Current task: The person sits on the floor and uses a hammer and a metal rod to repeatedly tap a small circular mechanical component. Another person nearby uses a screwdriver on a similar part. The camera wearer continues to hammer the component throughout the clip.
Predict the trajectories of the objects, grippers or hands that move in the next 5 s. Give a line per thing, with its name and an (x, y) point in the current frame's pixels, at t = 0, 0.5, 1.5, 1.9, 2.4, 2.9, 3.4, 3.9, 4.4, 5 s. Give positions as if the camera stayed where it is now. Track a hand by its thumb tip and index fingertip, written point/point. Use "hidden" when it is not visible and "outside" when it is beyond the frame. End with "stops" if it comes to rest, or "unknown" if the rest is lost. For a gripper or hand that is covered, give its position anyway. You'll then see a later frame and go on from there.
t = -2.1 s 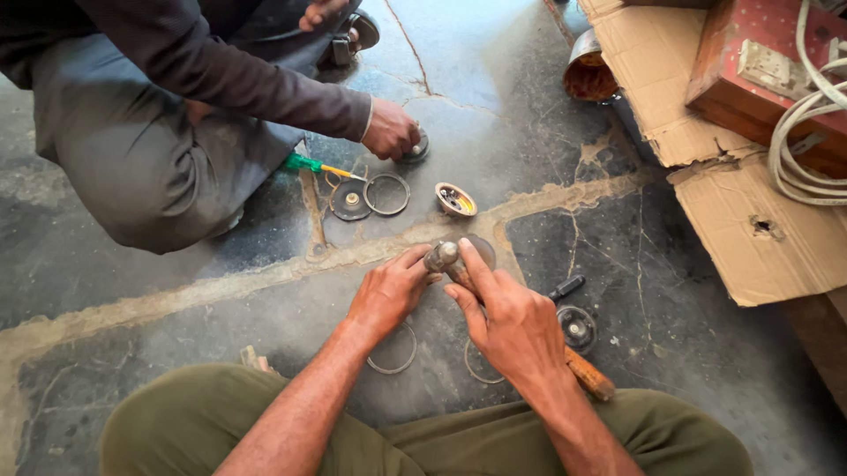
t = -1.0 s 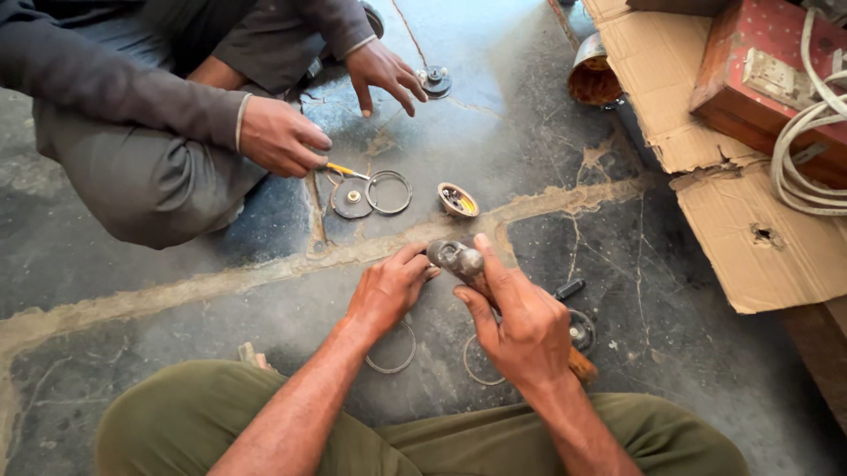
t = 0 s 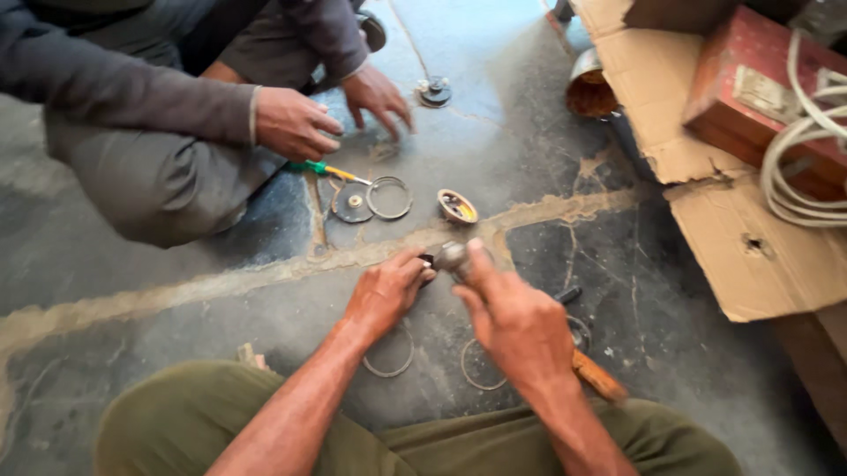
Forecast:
ball-peen hammer with wooden handle: (458, 264) (463, 267) (448, 262) (443, 273) (516, 261) (535, 276) (527, 281) (502, 292) (479, 282) (473, 279)
round black housing with brass contacts: (425, 266) (426, 271) (418, 268) (419, 281) (420, 296) (422, 305) (424, 305) (429, 307) stops
thin metal rod: (426, 264) hidden hidden hidden (473, 280) (487, 284) (483, 290) (464, 301) (455, 294) (451, 293)
left hand: (432, 275)/(425, 268) (430, 276)/(426, 268) (423, 274)/(418, 270) (429, 302)/(429, 301) (398, 293)/(416, 254) (410, 301)/(414, 274) (412, 299)/(414, 273) (430, 313)/(423, 288) (426, 308)/(434, 277) (427, 308)/(433, 283)
right hand: (459, 294)/(473, 244) (459, 290)/(479, 239) (446, 295)/(462, 249) (436, 287)/(461, 289) (499, 281)/(516, 294) (514, 290)/(528, 293) (507, 294)/(521, 295) (488, 305)/(497, 290) (472, 299)/(484, 286) (467, 297)/(483, 291)

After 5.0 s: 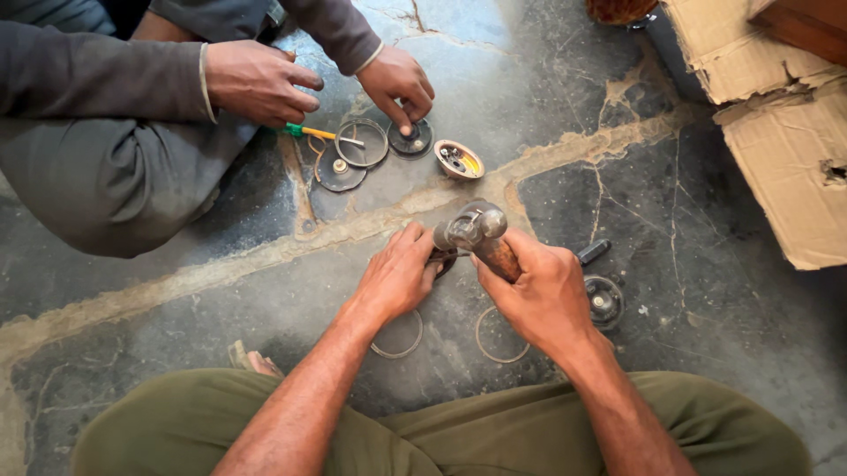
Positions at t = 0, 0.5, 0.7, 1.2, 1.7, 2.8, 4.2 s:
ball-peen hammer with wooden handle: (482, 238) (474, 241) (472, 240) (450, 234) (450, 235) (490, 244) (490, 245)
left hand: (438, 268)/(442, 241) (438, 264)/(442, 246) (434, 267)/(446, 255) (438, 262)/(432, 256) (435, 263)/(431, 258) (441, 258)/(444, 243) (449, 259)/(447, 245)
right hand: (477, 259)/(494, 250) (472, 262)/(493, 252) (469, 261)/(490, 253) (446, 251)/(469, 247) (446, 255)/(472, 251) (484, 273)/(502, 214) (490, 273)/(504, 229)

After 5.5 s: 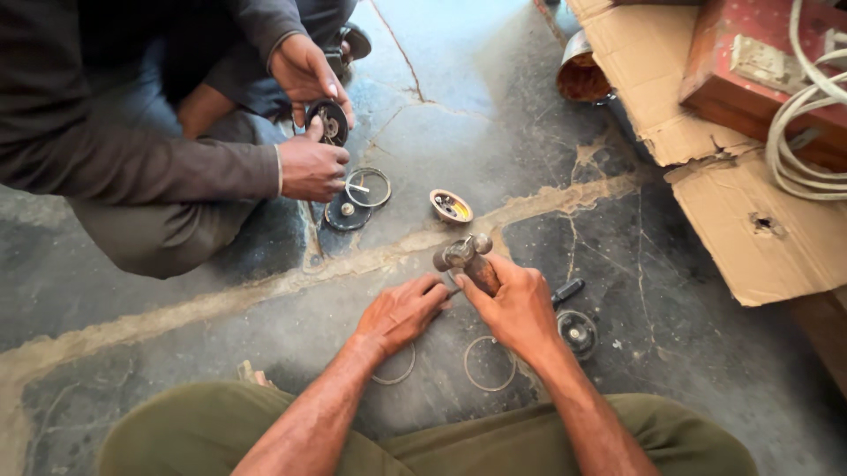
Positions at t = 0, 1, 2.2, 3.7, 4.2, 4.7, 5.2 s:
ball-peen hammer with wooden handle: (471, 262) (501, 273) (508, 291) (460, 303) stops
round black housing with brass contacts: hidden (427, 252) (440, 276) (444, 319) (445, 319) (445, 320) (449, 324)
thin metal rod: (454, 292) (478, 295) hidden hidden hidden hidden hidden
left hand: (446, 309)/(444, 296) (446, 298)/(415, 213) (468, 314)/(420, 237) (444, 306)/(442, 283) (441, 308)/(452, 291) (444, 312)/(451, 287) (443, 323)/(446, 293)
right hand: (463, 280)/(481, 277) (493, 285)/(514, 283) (509, 301)/(519, 294) (451, 312)/(472, 305) (453, 310)/(468, 302) (459, 312)/(466, 303) (458, 317)/(465, 304)

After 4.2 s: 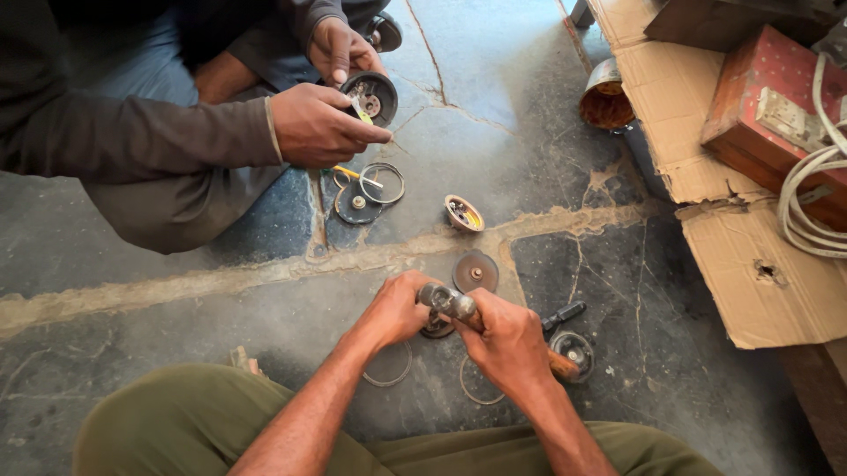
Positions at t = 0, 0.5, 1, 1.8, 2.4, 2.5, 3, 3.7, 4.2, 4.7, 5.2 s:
ball-peen hammer with wooden handle: (458, 309) (458, 311) (454, 313) (496, 303) (464, 284) (464, 280) (460, 280) (478, 277) (492, 282) (486, 285) (457, 280)
round black housing with brass contacts: (437, 323) (437, 324) (442, 329) (442, 311) (433, 295) (433, 296) (436, 296) (428, 296) (426, 285) stops
thin metal rod: hidden hidden hidden (444, 301) hidden hidden hidden (431, 279) (419, 274) (429, 279) (429, 283)
left hand: (435, 312)/(447, 295) (437, 316)/(447, 292) (435, 327)/(442, 297) (439, 316)/(437, 312) (432, 293)/(427, 292) (428, 293)/(427, 293) (432, 295)/(430, 291) stops
right hand: (450, 316)/(466, 310) (456, 318)/(464, 310) (454, 322)/(463, 311) (505, 321)/(514, 275) (467, 311)/(481, 262) (468, 307)/(482, 257) (462, 308)/(478, 258) (480, 308)/(493, 261) (492, 309)/(507, 261) (485, 313)/(500, 261) (457, 309)/(471, 255)

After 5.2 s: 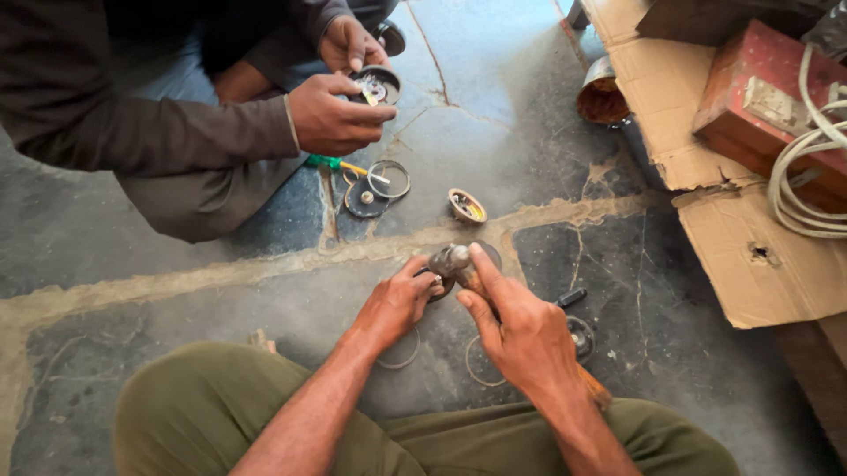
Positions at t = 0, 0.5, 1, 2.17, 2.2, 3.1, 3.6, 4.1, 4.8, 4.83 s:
ball-peen hammer with wooden handle: (462, 270) (552, 294) (495, 268) (495, 273) (494, 272) (509, 268) (486, 265) (461, 274) (465, 271) (456, 278)
thin metal rod: (437, 279) (438, 280) (424, 268) (436, 273) (436, 274) (451, 281) (437, 272) stops
right hand: (462, 298)/(475, 246) (511, 293)/(529, 250) (495, 291)/(511, 243) (492, 296)/(508, 247) (492, 297)/(508, 247) (500, 290)/(513, 251) (487, 295)/(506, 245) (462, 303)/(475, 254) (471, 299)/(486, 260) (466, 302)/(481, 262)

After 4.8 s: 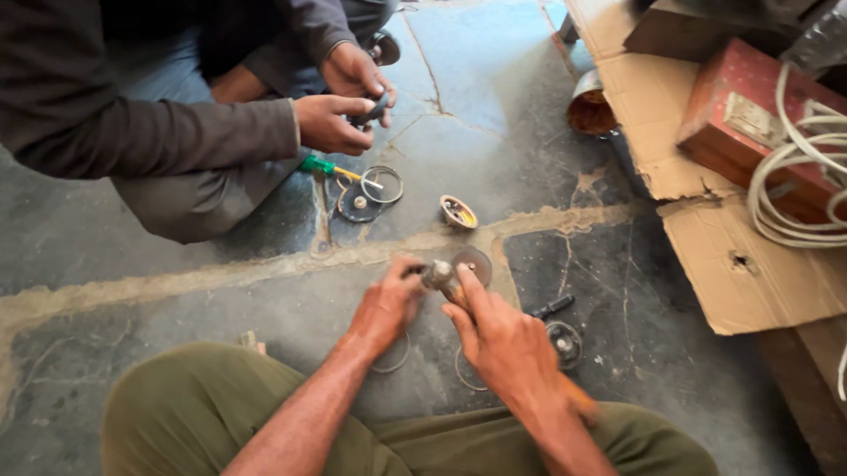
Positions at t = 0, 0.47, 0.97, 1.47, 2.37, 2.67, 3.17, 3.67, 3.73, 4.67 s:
ball-peen hammer with wooden handle: (447, 283) (479, 273) (476, 276) (448, 277) (475, 272) (478, 271) (466, 271) (459, 273) stops
thin metal rod: (431, 281) (417, 267) (422, 275) (416, 271) (405, 264) (406, 268) stops
left hand: (428, 290)/(425, 285) (421, 281)/(419, 276) (424, 287)/(420, 280) (423, 286)/(416, 282) (414, 277)/(410, 269) (414, 280)/(410, 274) (407, 287)/(407, 279) stops
right hand: (457, 307)/(471, 267) (477, 296)/(495, 254) (474, 300)/(490, 257) (446, 302)/(462, 255) (472, 296)/(491, 252) (474, 294)/(494, 248) (462, 295)/(484, 250) (455, 300)/(476, 252) stops

